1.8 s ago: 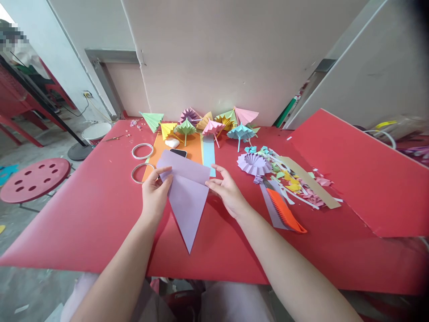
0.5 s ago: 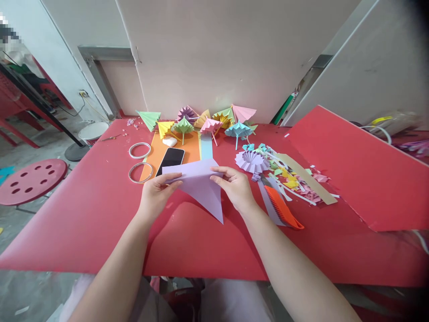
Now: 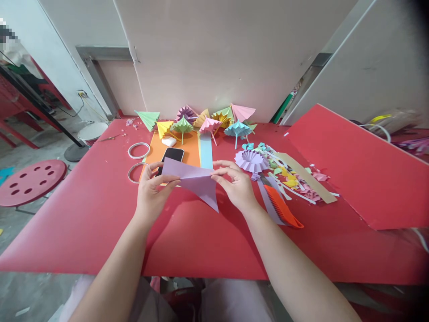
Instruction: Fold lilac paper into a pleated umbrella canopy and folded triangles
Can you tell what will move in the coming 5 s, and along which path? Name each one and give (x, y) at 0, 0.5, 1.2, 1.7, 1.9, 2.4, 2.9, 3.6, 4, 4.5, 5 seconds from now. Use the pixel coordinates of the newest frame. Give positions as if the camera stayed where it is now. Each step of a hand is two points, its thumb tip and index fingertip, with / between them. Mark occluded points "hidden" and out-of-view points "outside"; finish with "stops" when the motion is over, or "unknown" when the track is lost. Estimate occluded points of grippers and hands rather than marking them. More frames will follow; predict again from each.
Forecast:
lilac paper folded into a triangle: (197, 182) (207, 200) (209, 207) (211, 207) (210, 208) (204, 204) (200, 198) (203, 198) (204, 200) (204, 201) (204, 197)
left hand: (176, 179)/(179, 180) (176, 182)/(176, 183) (189, 189)/(187, 191) (167, 171)/(178, 179) (188, 187)/(186, 176) (180, 184)/(179, 181) (170, 180)/(168, 176) (179, 184)/(178, 176) (182, 187)/(182, 179) (182, 187)/(182, 182) (165, 177)/(163, 179)
right hand: (212, 175)/(210, 176) (217, 177)/(216, 178) (208, 186)/(207, 191) (209, 185)/(210, 190) (209, 186)/(209, 191) (213, 185)/(214, 189) (222, 178)/(223, 182) (217, 181)/(218, 183) (218, 181)/(219, 183) stops

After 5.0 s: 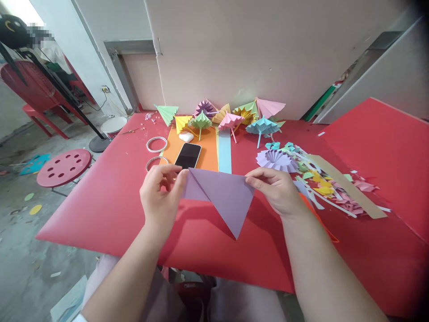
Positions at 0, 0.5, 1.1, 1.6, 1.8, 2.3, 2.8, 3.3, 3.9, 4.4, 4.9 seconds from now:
lilac paper folded into a triangle: (225, 195) (218, 193) (216, 225) (231, 216) (234, 214) (229, 213) stops
left hand: (187, 171)/(184, 173) (200, 174)/(199, 183) (222, 189)/(216, 197) (219, 194)/(219, 189) (224, 192)/(224, 192) (224, 189)/(225, 183) (223, 190)/(225, 184) stops
right hand: (243, 178)/(244, 181) (244, 188)/(237, 187) (231, 177)/(218, 172) (245, 188)/(246, 188) (246, 190)/(246, 181) (245, 183)/(240, 178) (247, 186)/(241, 183) (248, 189)/(243, 185) stops

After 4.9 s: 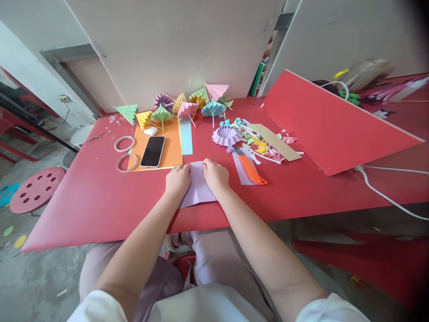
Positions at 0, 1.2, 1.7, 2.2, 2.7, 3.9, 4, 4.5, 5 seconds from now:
lilac paper folded into a triangle: (194, 187) (178, 194) (178, 195) (179, 195) (178, 194) (179, 195) (179, 195) (181, 196) (200, 184)
rectangular lilac paper offcut: hidden (202, 180) (203, 180) (203, 180) (203, 180) (253, 143) (311, 110) (248, 133) (247, 135)
left hand: (186, 171)/(190, 168) (192, 184)/(190, 171) (192, 184)/(190, 171) (192, 186)/(190, 171) (192, 186)/(190, 171) (194, 188)/(194, 179) (194, 189)/(193, 180) (195, 189)/(196, 180) (213, 179)/(217, 173)
right hand: (205, 165)/(203, 166) (209, 171)/(205, 170) (208, 171)/(208, 167) (212, 180)/(209, 173) (211, 179)/(211, 173) (256, 174)/(244, 169) (290, 156)/(277, 149) (258, 136)/(256, 134) (263, 138)/(259, 134)

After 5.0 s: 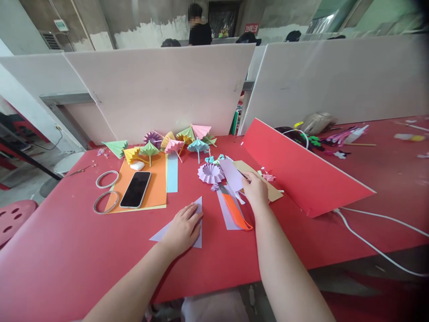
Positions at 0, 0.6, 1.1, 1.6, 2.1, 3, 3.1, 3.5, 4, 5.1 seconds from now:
lilac paper folded into a triangle: (184, 229) (185, 225) (185, 225) (185, 227) (188, 225) (188, 226) (188, 226) (188, 225) (188, 225) (187, 237)
rectangular lilac paper offcut: (231, 174) (241, 166) (235, 187) (239, 191) stops
left hand: (198, 223)/(203, 215) (196, 221)/(199, 208) (201, 228)/(197, 206) (200, 230)/(197, 207) (189, 242)/(188, 215) (184, 244)/(189, 219) (184, 244)/(189, 219) (185, 244)/(189, 219) (185, 244)/(187, 216) (178, 236)/(187, 231)
right hand: (245, 178)/(241, 173) (255, 176)/(248, 170) (253, 182)/(248, 184) (200, 203)/(194, 196) (191, 216)/(199, 197) (205, 212)/(198, 201) (205, 211)/(199, 201) (193, 231)/(195, 202) (188, 234)/(192, 198) (193, 214)/(198, 187)

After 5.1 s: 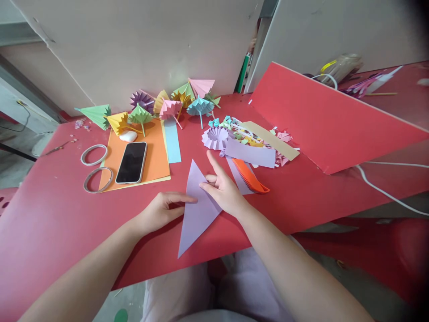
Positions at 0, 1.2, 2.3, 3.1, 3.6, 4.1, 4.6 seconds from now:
lilac paper folded into a triangle: (198, 207) (198, 191) (186, 202) stops
left hand: (188, 207)/(197, 201) (186, 196)/(184, 180) (182, 191)/(179, 197) stops
right hand: (202, 183)/(205, 152) (196, 181)/(196, 182) (196, 183)/(195, 188) (196, 184)/(200, 191) stops

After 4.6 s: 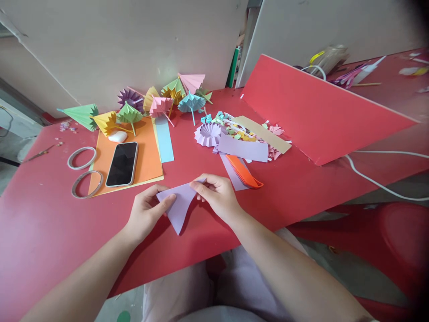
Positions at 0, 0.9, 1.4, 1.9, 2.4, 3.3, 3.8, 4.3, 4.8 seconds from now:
left hand: (175, 194)/(172, 199) (173, 199)/(172, 200) (168, 195)/(173, 195) stops

